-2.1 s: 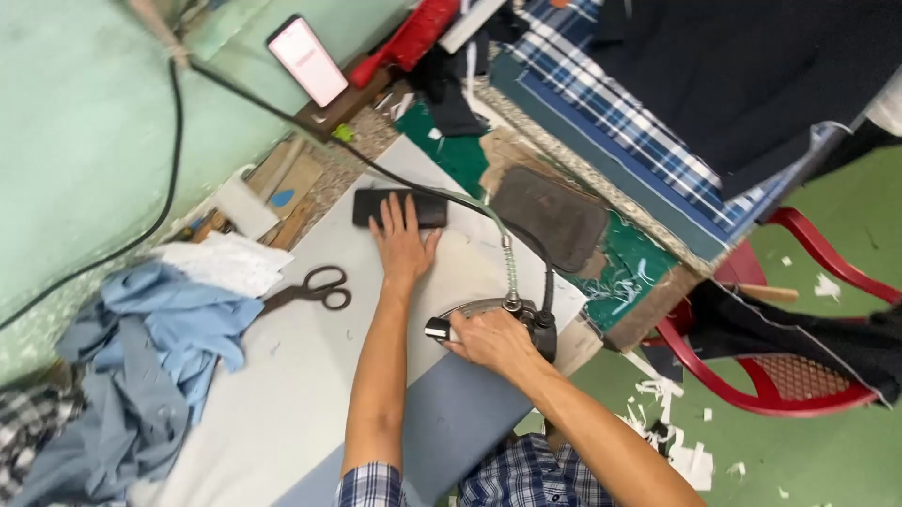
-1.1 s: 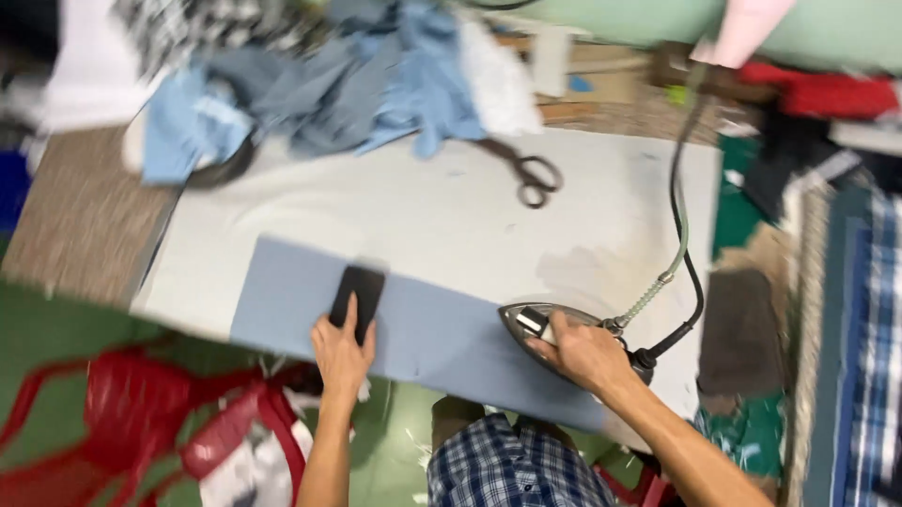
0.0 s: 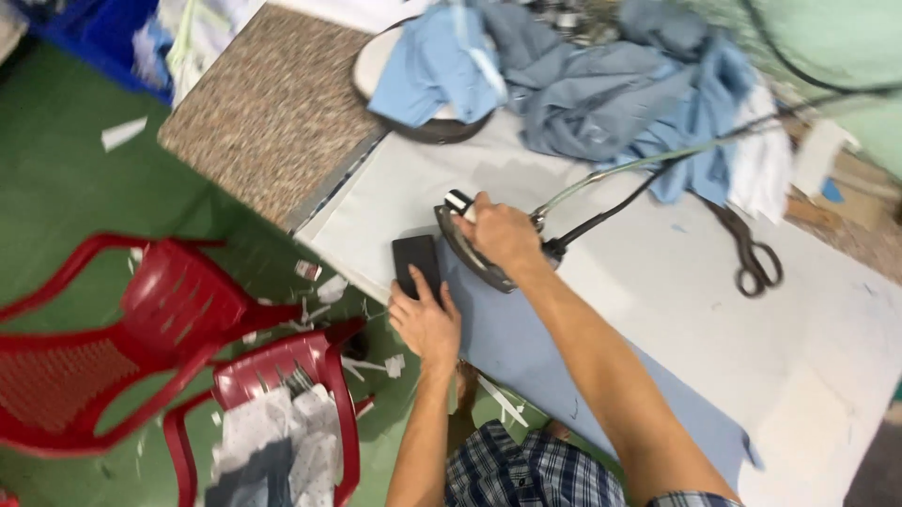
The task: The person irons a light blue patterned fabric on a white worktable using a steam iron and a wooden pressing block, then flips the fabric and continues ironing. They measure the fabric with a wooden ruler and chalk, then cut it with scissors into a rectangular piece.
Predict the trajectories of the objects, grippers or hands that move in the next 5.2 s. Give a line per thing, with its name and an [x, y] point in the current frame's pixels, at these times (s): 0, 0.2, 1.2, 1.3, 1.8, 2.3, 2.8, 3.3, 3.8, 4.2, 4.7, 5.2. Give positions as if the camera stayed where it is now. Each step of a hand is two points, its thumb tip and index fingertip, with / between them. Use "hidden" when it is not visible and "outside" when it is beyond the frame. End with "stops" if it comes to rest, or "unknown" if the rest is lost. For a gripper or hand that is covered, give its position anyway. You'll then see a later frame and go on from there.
steam iron: [489, 242] [545, 290] [887, 435] [896, 440] [858, 425] [786, 474] [790, 487] [790, 488] [800, 473] [830, 465] [849, 444] [854, 402]
dark wooden pressing block: [417, 270] [429, 271] [771, 461] [781, 461] [757, 448] [671, 381] [706, 413] [706, 414] [701, 411] [708, 420] [734, 433] [753, 304]
left hand: [443, 284]/[414, 269] [455, 287]/[424, 268] [767, 487]/[803, 473] [779, 487]/[810, 470] [752, 476]/[786, 461] [654, 401]/[690, 395] [691, 434]/[724, 427] [692, 436]/[723, 426] [684, 432]/[723, 427] [699, 448]/[740, 436] [734, 464]/[767, 444] [751, 332]/[785, 309]
right hand: [452, 222]/[481, 219] [515, 268]/[535, 272] outside outside [883, 414]/[887, 395] [818, 459]/[828, 473] [840, 467]/[835, 491] [831, 469]/[833, 488] [822, 451]/[842, 469] [849, 452]/[858, 454] [868, 437]/[880, 429] [871, 399]/[897, 398]

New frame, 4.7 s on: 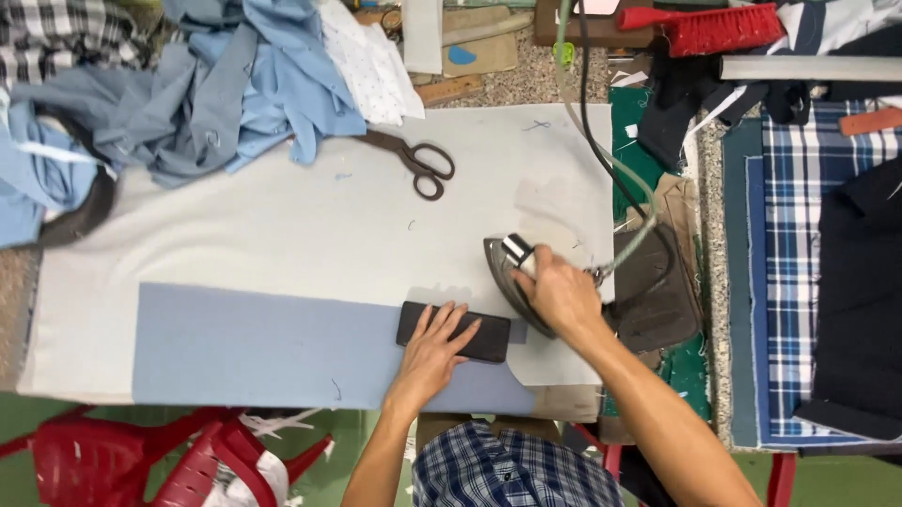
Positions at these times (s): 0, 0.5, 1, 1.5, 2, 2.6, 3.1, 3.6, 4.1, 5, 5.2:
steam iron: [536, 284] [548, 239] [554, 235] [565, 231] [565, 231] [565, 231] [565, 231] [561, 232] [594, 295] [595, 325] [589, 325]
dark wooden pressing block: [454, 331] [421, 207] stops
left hand: [467, 358]/[481, 324] [434, 231]/[446, 194] [438, 342]/[422, 301] [559, 350]/[513, 324] [481, 350]/[472, 334] [480, 335]/[479, 316] [520, 362]/[500, 329] [535, 373]/[511, 333] [535, 371]/[511, 332] [534, 371]/[510, 331] [523, 365]/[499, 324]
right hand: [514, 279]/[536, 261] [539, 233]/[557, 219] [532, 231]/[553, 213] [535, 312]/[532, 308] [512, 343]/[518, 317] [526, 331]/[516, 330] [526, 339]/[516, 337] [545, 226]/[563, 215] [578, 296]/[580, 265] [578, 359]/[580, 319] [567, 357]/[571, 316]

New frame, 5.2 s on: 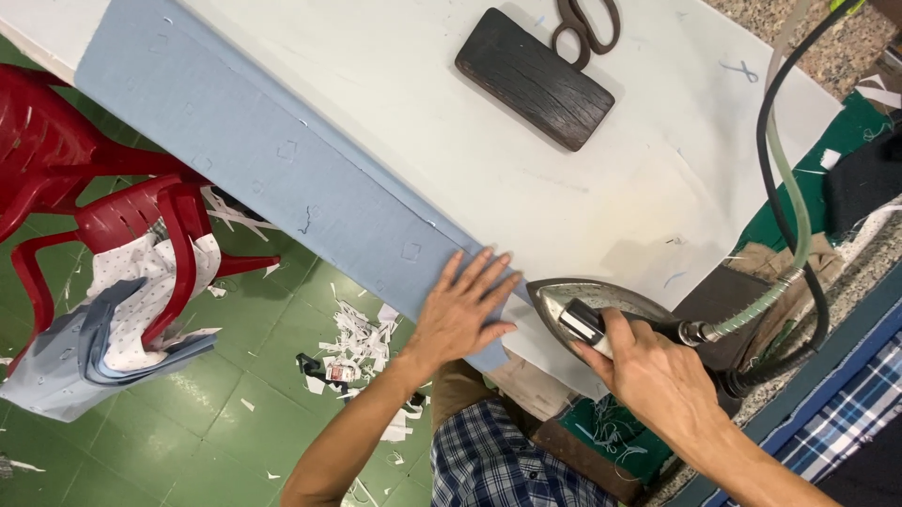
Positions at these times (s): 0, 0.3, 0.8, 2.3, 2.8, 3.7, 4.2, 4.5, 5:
steam iron: [616, 334] [608, 323] [606, 322] [532, 264] [506, 238] [456, 196] [456, 204] stops
dark wooden pressing block: [534, 79] [534, 79] [534, 79] [534, 79] [534, 79] [534, 79] [535, 84] [586, 195] [558, 307]
left hand: [520, 328]/[523, 270] [453, 262]/[447, 205] [440, 251]/[435, 198] [356, 178]/[355, 127] [354, 172]/[350, 124] [255, 98]/[259, 56] [333, 149]/[316, 99] [337, 149]/[314, 97] [327, 147]/[299, 94]
right hand: [576, 353]/[611, 315] [569, 342]/[603, 307] [568, 342]/[600, 304] [571, 327]/[542, 276] [449, 242]/[484, 206] [488, 245]/[436, 213] [541, 148]/[558, 100] [565, 246]/[603, 230] [534, 330]/[537, 281]

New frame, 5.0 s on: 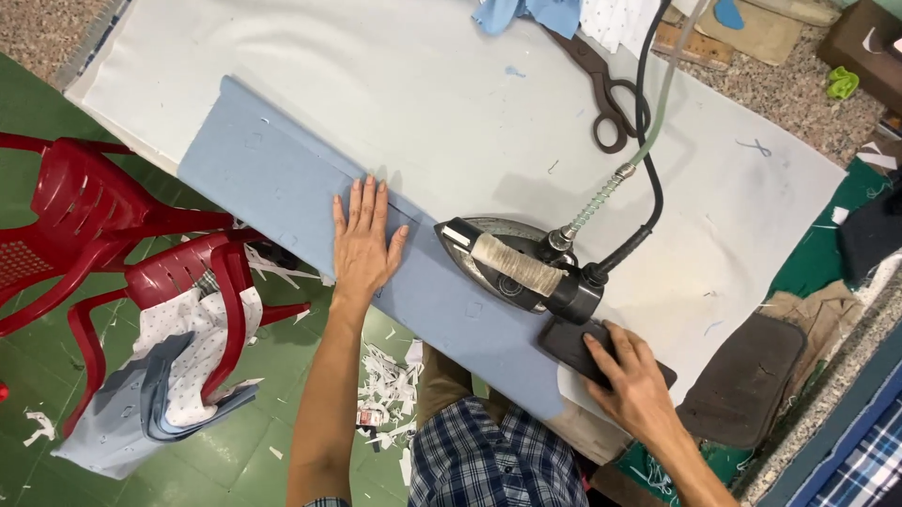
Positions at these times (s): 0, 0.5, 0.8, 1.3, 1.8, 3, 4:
steam iron: [514, 268] [505, 260] [501, 255] [504, 251] [464, 226] [441, 207] [391, 169]
left hand: [406, 226]/[382, 183] [363, 207]/[332, 168] [368, 199]/[349, 159] [353, 188]/[352, 148] [351, 184]/[348, 143] [308, 158]/[306, 119] [193, 112]/[166, 85]
right hand: [590, 378]/[592, 334] [506, 334]/[508, 304] [489, 284]/[498, 234] [477, 268]/[490, 230] [434, 235]/[455, 205] [401, 218]/[435, 190] [329, 162]/[368, 149]

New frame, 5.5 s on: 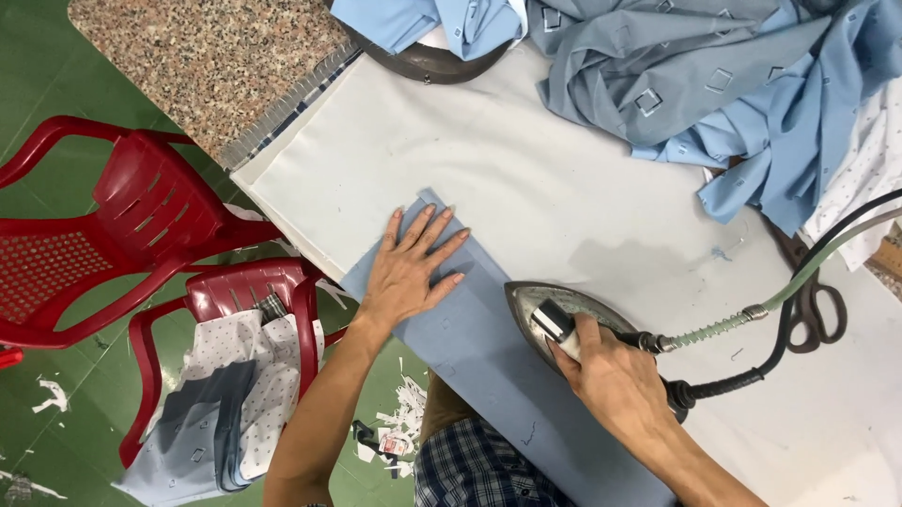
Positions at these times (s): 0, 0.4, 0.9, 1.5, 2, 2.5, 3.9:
steam iron: [585, 338] [558, 304] [557, 301] [560, 302] [563, 309] [545, 291] [482, 240]
left hand: [463, 275]/[467, 230] [459, 266]/[459, 221] [452, 263]/[451, 215] [485, 287]/[490, 242] [452, 261]/[453, 216] [452, 259]/[446, 212] [500, 304]/[428, 264]
right hand: [556, 349]/[582, 322] [526, 314]/[549, 288] [518, 307]/[545, 275] [516, 311]/[543, 276] [525, 318]/[548, 283] [502, 292]/[536, 266] [436, 221]/[473, 213]

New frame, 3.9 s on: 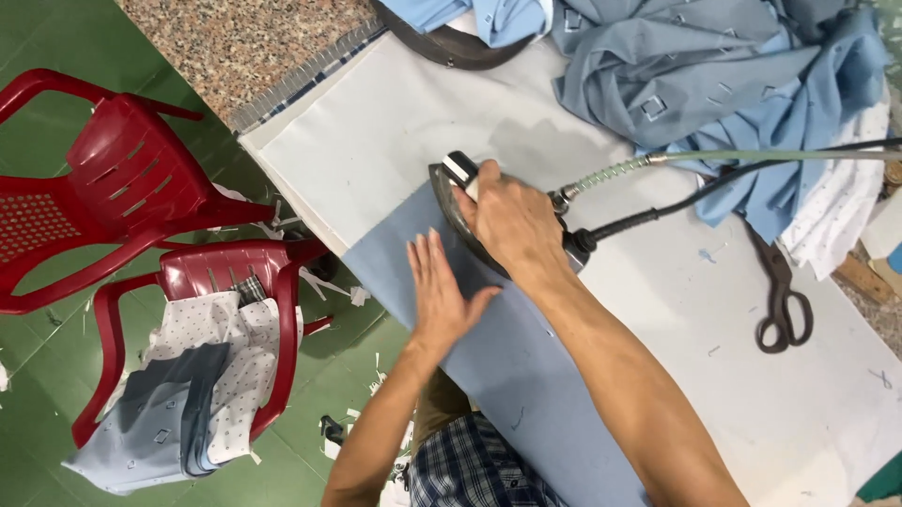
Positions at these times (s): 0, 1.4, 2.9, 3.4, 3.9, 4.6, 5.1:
steam iron: [496, 218] [495, 225] [454, 165] [577, 187] [619, 384] outside outside
dark wooden pressing block: hidden [556, 345] [538, 314] [458, 201] [483, 195] [659, 467] [681, 486]
left hand: [502, 288]/[438, 240] [590, 381]/[582, 340] [543, 349]/[571, 328] [456, 251]/[497, 209] [476, 231]/[519, 197] [639, 494]/[694, 478] outside/[717, 496]
right hand: [454, 195]/[489, 191] [453, 202]/[487, 197] [407, 142]/[442, 136] [555, 156]/[581, 149] [574, 375]/[603, 362] outside outside

